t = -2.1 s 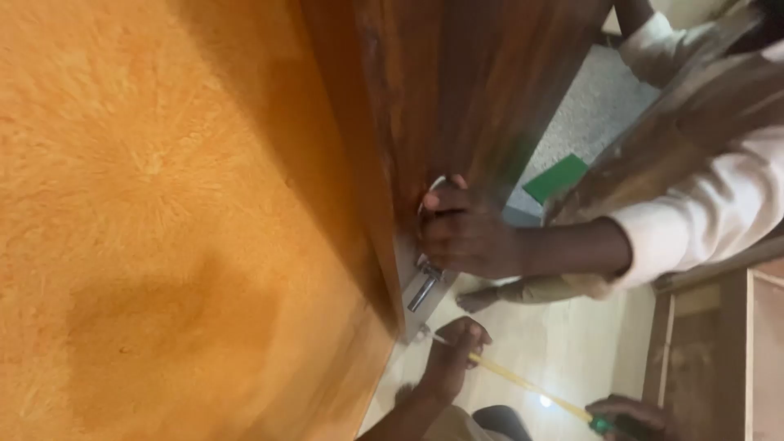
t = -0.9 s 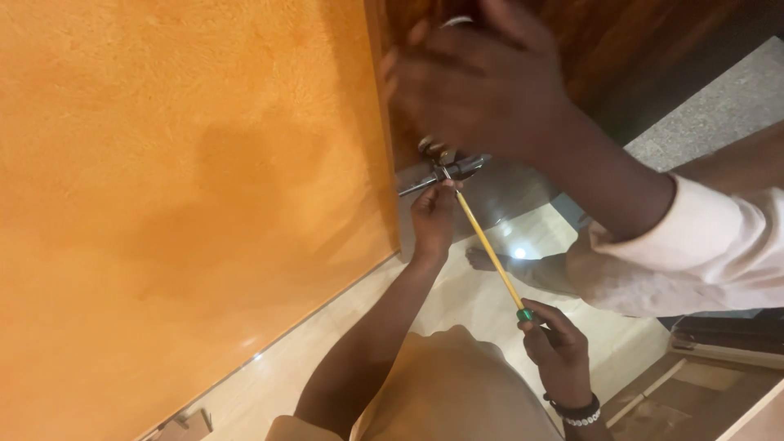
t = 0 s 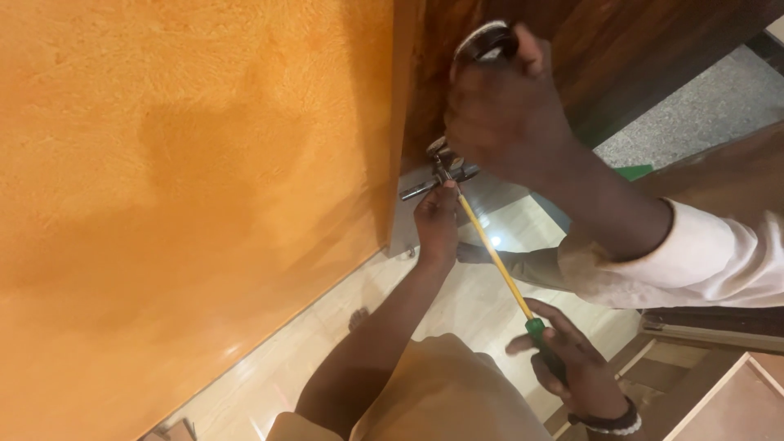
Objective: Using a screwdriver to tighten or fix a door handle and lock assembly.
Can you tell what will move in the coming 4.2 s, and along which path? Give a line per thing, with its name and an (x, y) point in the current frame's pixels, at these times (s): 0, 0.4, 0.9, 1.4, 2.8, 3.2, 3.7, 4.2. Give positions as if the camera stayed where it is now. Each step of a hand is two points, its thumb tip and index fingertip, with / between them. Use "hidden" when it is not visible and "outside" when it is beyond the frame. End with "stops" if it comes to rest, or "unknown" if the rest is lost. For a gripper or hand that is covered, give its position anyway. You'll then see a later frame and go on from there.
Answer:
left hand: (450, 183)/(460, 199) (452, 185)/(463, 195) (445, 189)/(450, 202) (447, 188)/(456, 189) (452, 192)/(463, 193) (455, 198)/(462, 204) (467, 203)/(472, 209) (466, 205)/(474, 216)
right hand: (551, 326)/(526, 308) (533, 324)/(541, 292) (533, 323)/(524, 288) (515, 320)/(520, 292) (525, 321)/(520, 295) (545, 318)/(543, 297) (528, 327)/(533, 300) (545, 318)/(543, 296)

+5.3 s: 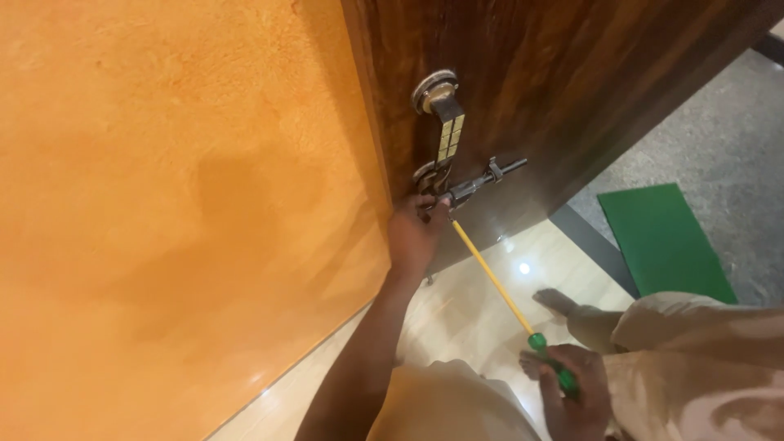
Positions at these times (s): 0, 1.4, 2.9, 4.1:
long yellow screwdriver with green handle: (505, 295) hidden outside outside
left hand: (445, 203)/(430, 201) (436, 333)/(441, 332) outside (586, 380)/(615, 349)

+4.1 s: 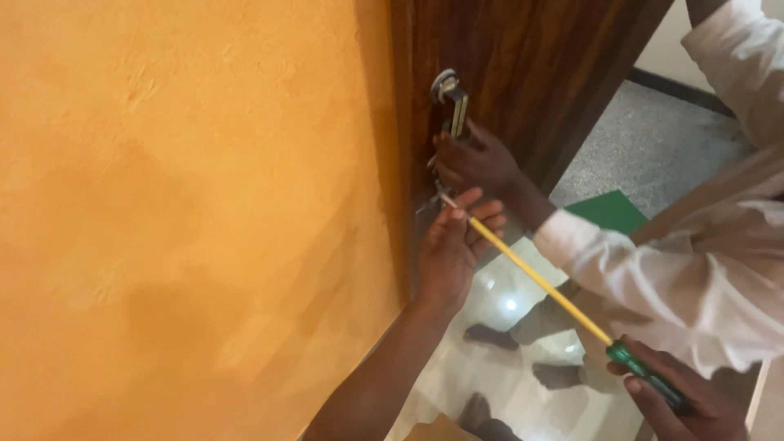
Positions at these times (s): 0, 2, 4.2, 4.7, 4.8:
long yellow screwdriver with green handle: (559, 298) (542, 240) (572, 241) (576, 230) (498, 193)
left hand: (459, 209)/(478, 195) (456, 161)/(470, 162) (482, 186)/(494, 180) (484, 191)/(492, 189) (485, 190)/(493, 188)
right hand: (632, 386)/(629, 350) (696, 321)/(653, 314) (661, 335)/(664, 326) (668, 342)/(670, 329) unknown

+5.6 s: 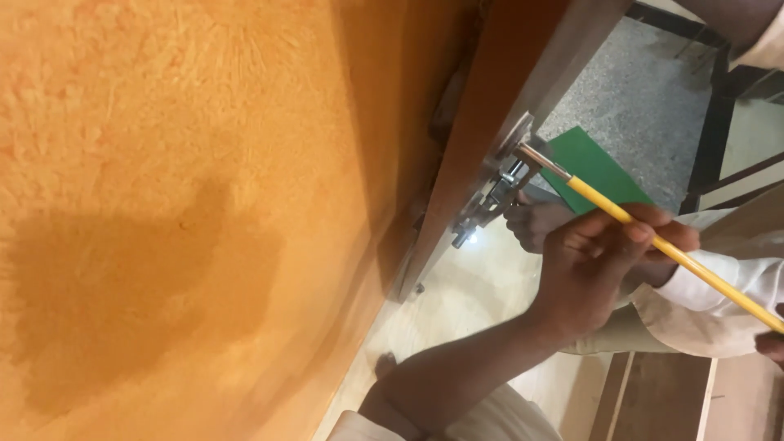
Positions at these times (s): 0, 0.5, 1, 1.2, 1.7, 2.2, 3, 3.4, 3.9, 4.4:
long yellow screwdriver with green handle: (680, 257) (698, 246) (709, 197) (721, 185) (733, 214) (745, 242) outside outside outside outside
dark brown wooden door: (521, 92) (521, 92) (506, 117) (528, 120) (572, 159) (593, 157) (756, 164) (745, 172) stops
left hand: (640, 237)/(652, 237) (527, 252)/(472, 217) (488, 235)/(440, 202) (502, 241)/(452, 207) (570, 275)/(515, 235) (573, 290)/(510, 244) (665, 263)/(572, 189) (681, 194)/(666, 191) (690, 176)/(667, 192) (699, 182)/(679, 194)
right hand: (647, 312)/(648, 301) (535, 248)/(535, 240) (530, 217)/(534, 213) (539, 209)/(529, 199) (536, 208)/(533, 203) (554, 209)/(552, 205) outside outside outside outside

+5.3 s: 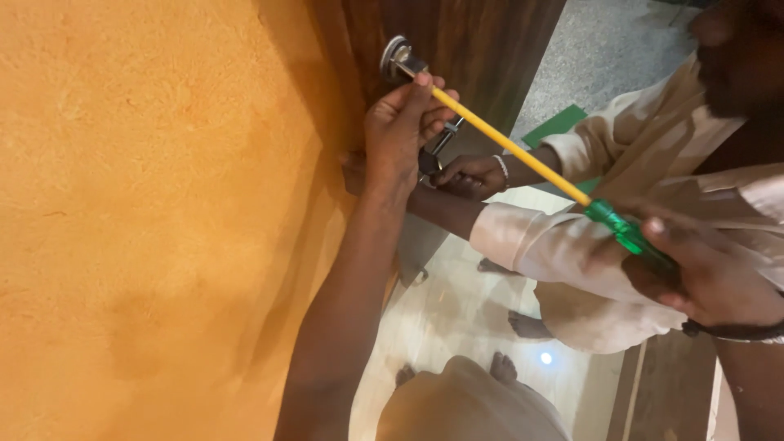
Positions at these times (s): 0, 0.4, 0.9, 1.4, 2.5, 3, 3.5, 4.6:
long yellow screwdriver with green handle: (533, 163) (536, 154) (537, 159) (532, 151) (509, 153) (527, 147) stops
left hand: (425, 76)/(441, 84) (431, 78)/(447, 84) (431, 78)/(449, 80) (423, 75)/(439, 71) (408, 68)/(428, 65) (387, 77)/(398, 76) (388, 79)/(395, 73) (399, 76)/(401, 71)
right hand: (615, 229)/(616, 203) (616, 223)/(627, 189) (612, 229)/(603, 187) (613, 217)/(615, 175) (584, 225)/(573, 190) (599, 207)/(591, 182) (604, 220)/(603, 185) (618, 212)/(609, 183)

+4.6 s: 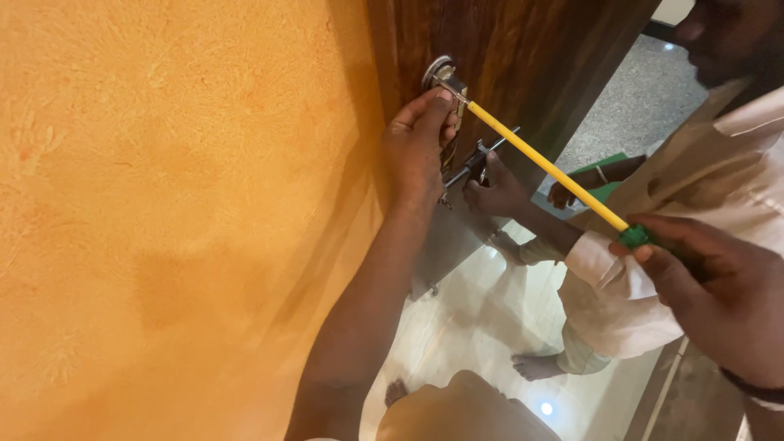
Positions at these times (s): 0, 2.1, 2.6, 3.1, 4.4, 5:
long yellow screwdriver with green handle: (566, 181) (547, 208) (526, 202) (587, 220) hidden hidden
left hand: (445, 95)/(448, 91) (461, 112)/(470, 114) (448, 116)/(464, 115) (430, 123)/(434, 114) (425, 94)/(427, 91) (423, 94)/(421, 92)

